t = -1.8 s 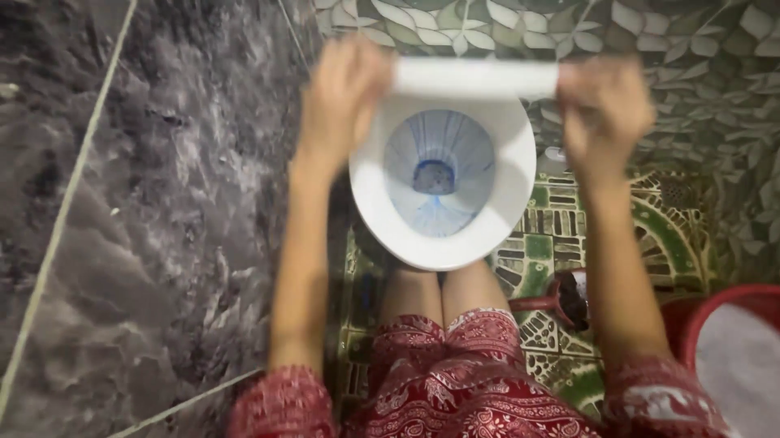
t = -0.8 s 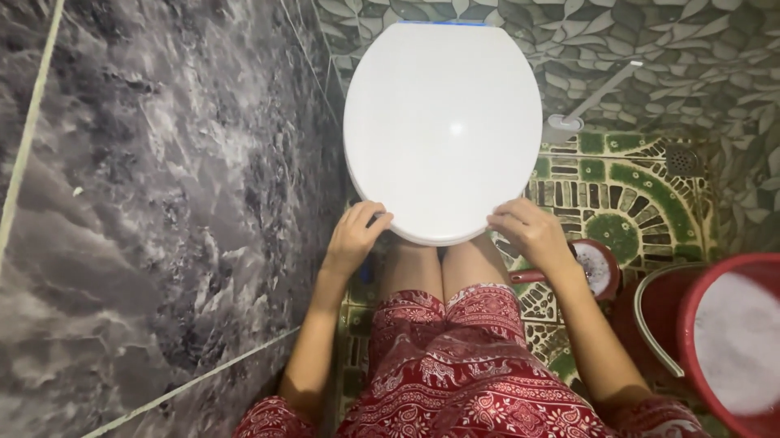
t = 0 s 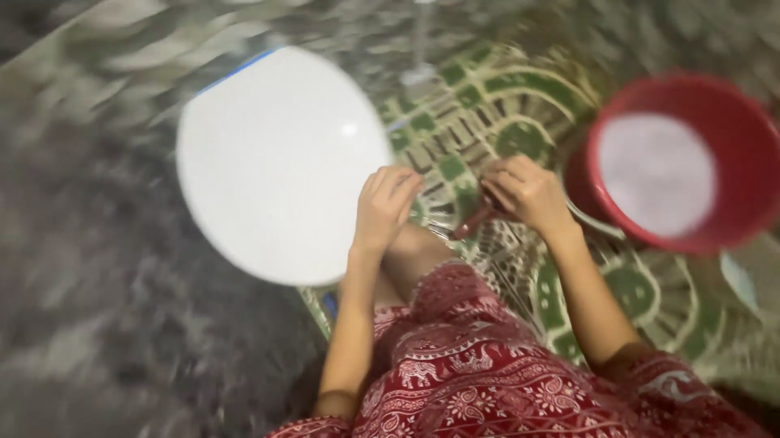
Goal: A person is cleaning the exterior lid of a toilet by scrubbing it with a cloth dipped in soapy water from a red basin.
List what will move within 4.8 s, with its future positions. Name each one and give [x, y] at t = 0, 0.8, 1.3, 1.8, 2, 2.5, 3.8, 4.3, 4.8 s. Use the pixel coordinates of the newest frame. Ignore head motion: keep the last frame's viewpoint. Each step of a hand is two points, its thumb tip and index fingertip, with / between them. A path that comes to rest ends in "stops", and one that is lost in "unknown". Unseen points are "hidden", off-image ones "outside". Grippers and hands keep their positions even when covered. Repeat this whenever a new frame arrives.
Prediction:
dark red patterned cloth: hidden [546, 182] [535, 176] [552, 137] [566, 150] [462, 94] [216, 53] [212, 80] [235, 208]
left hand: [421, 188]/[421, 182] [524, 183]/[527, 176] [501, 169]/[505, 161] [520, 150]/[532, 122] [539, 155]/[552, 121] [437, 88]/[439, 76] [250, 74]/[247, 63] [258, 111]/[257, 100] [294, 223]/[297, 212]
right hand: [489, 183]/[489, 181] [527, 213]/[533, 216] [552, 183]/[555, 182] [575, 130]/[570, 124] [581, 133]/[578, 128] [505, 79]/[493, 72] [277, 59]/[249, 57] [278, 93]/[258, 89] [332, 212]/[307, 207]

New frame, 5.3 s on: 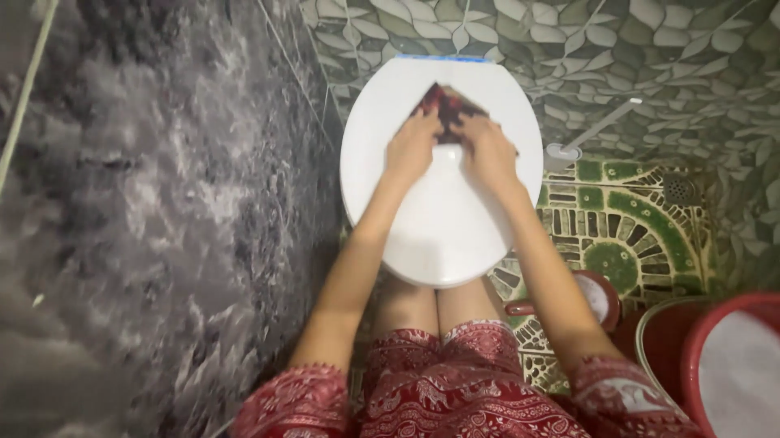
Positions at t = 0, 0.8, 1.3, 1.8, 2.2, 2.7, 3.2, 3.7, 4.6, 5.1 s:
dark red patterned cloth: [450, 114] [444, 131] [438, 213] [450, 98] [458, 69] [449, 166] [443, 201] [451, 83] [441, 216] [445, 158]
left hand: [435, 141]/[441, 132] [428, 153]/[436, 145] [424, 242]/[430, 233] [434, 125]/[441, 115] [435, 88]/[444, 83] [426, 192]/[436, 180] [429, 225]/[434, 220] [427, 109]/[435, 99] [423, 243]/[432, 236] [426, 185]/[435, 180]
right hand: [468, 140]/[449, 128] [461, 158]/[447, 146] [461, 248]/[441, 231] [471, 122]/[450, 111] [474, 85]/[455, 74] [469, 198]/[446, 180] [466, 231]/[443, 217] [460, 103]/[447, 90] [461, 251]/[437, 232] [464, 186]/[445, 174]

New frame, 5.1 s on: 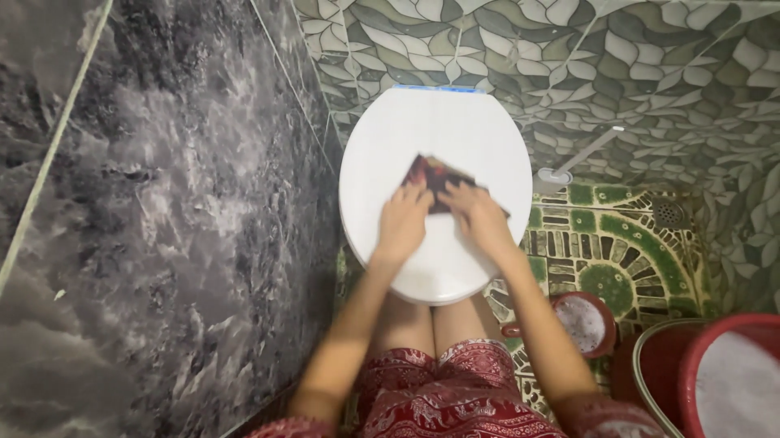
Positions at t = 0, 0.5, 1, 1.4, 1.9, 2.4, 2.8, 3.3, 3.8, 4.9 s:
dark red patterned cloth: [439, 184] [445, 98] [438, 154] [434, 235] [437, 135] [439, 97] [439, 179] [436, 216] [438, 101] [384, 102]
left hand: [422, 209]/[430, 204] [428, 107]/[435, 106] [420, 174]/[430, 167] [414, 263]/[427, 259] [419, 155]/[428, 149] [423, 108]/[428, 111] [418, 201]/[425, 191] [420, 237]/[424, 237] [419, 122]/[428, 117] [356, 118]/[360, 110]
right hand: [457, 209]/[439, 198] [455, 106]/[446, 99] [451, 176]/[440, 163] [453, 265]/[430, 251] [448, 156]/[438, 149] [448, 112]/[439, 103] [451, 201]/[438, 189] [450, 241]/[432, 229] [450, 119]/[438, 108] [381, 116]/[368, 98]

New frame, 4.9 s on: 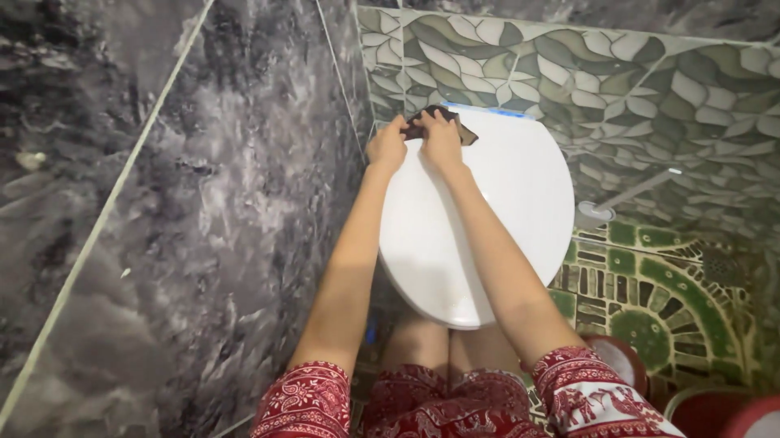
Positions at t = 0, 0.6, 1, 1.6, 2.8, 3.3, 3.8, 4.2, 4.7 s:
dark red patterned cloth: [433, 124] [512, 131] [540, 138] [438, 127] [527, 135] [431, 130] [501, 131] [543, 145] [474, 129]
left hand: [403, 136]/[408, 129] [495, 133]/[502, 132] [532, 146]/[545, 139] [403, 138]/[414, 131] [504, 143]/[516, 142] [393, 142]/[405, 133] [485, 134]/[491, 133] [543, 153]/[557, 146] [459, 139]/[469, 131]
right hand: [428, 137]/[418, 118] [515, 143]/[507, 129] [562, 157]/[553, 142] [433, 139]/[420, 126] [538, 155]/[530, 136] [425, 144]/[411, 129] [508, 146]/[498, 132] [569, 168]/[562, 151] [472, 136]/[473, 133]

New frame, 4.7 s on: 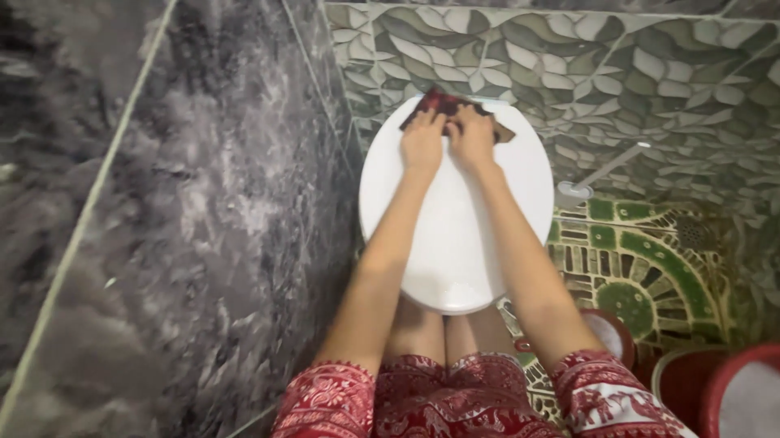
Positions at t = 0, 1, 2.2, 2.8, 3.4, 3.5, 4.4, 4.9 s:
dark red patterned cloth: [451, 116] [508, 119] [411, 126] [513, 121] [480, 125] [460, 126] [456, 126] [530, 146]
left hand: [438, 127]/[446, 119] [501, 131]/[509, 127] [381, 136]/[393, 132] [505, 134]/[513, 132] [462, 139]/[474, 135] [441, 141]/[452, 136] [439, 140]/[449, 138] [524, 156]/[535, 153]
right hand: [449, 123]/[450, 120] [514, 135]/[511, 125] [395, 136]/[392, 130] [517, 139]/[517, 130] [476, 141]/[475, 132] [456, 142]/[455, 133] [455, 145]/[452, 136] [539, 163]/[538, 153]

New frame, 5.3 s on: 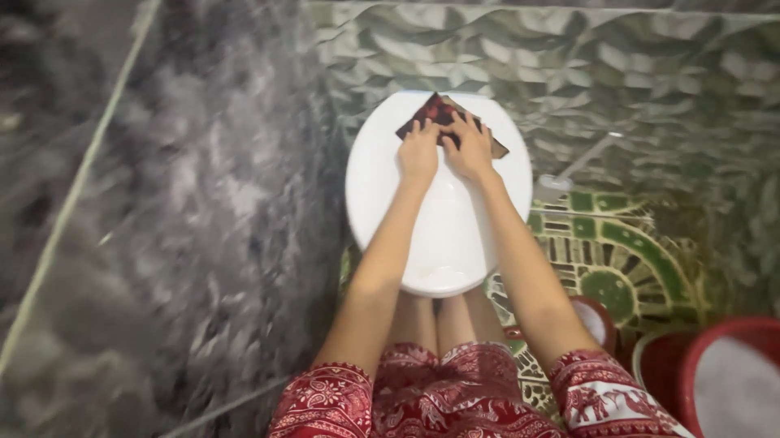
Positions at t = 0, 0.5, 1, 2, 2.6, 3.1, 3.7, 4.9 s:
dark red patterned cloth: [446, 122] [381, 136] [474, 121] [390, 148] [425, 149] [518, 161] [435, 157] [521, 169]
left hand: [432, 136]/[438, 134] [360, 147]/[366, 145] [458, 133]/[455, 119] [369, 169]/[374, 143] [403, 166]/[407, 144] [519, 173]/[529, 168] [412, 175]/[420, 154] [527, 184]/[533, 178]
right hand: [444, 139]/[441, 130] [373, 148]/[369, 141] [471, 137]/[470, 129] [384, 162]/[383, 153] [420, 165]/[416, 151] [534, 181]/[533, 165] [429, 173]/[426, 161] [536, 187]/[532, 176]

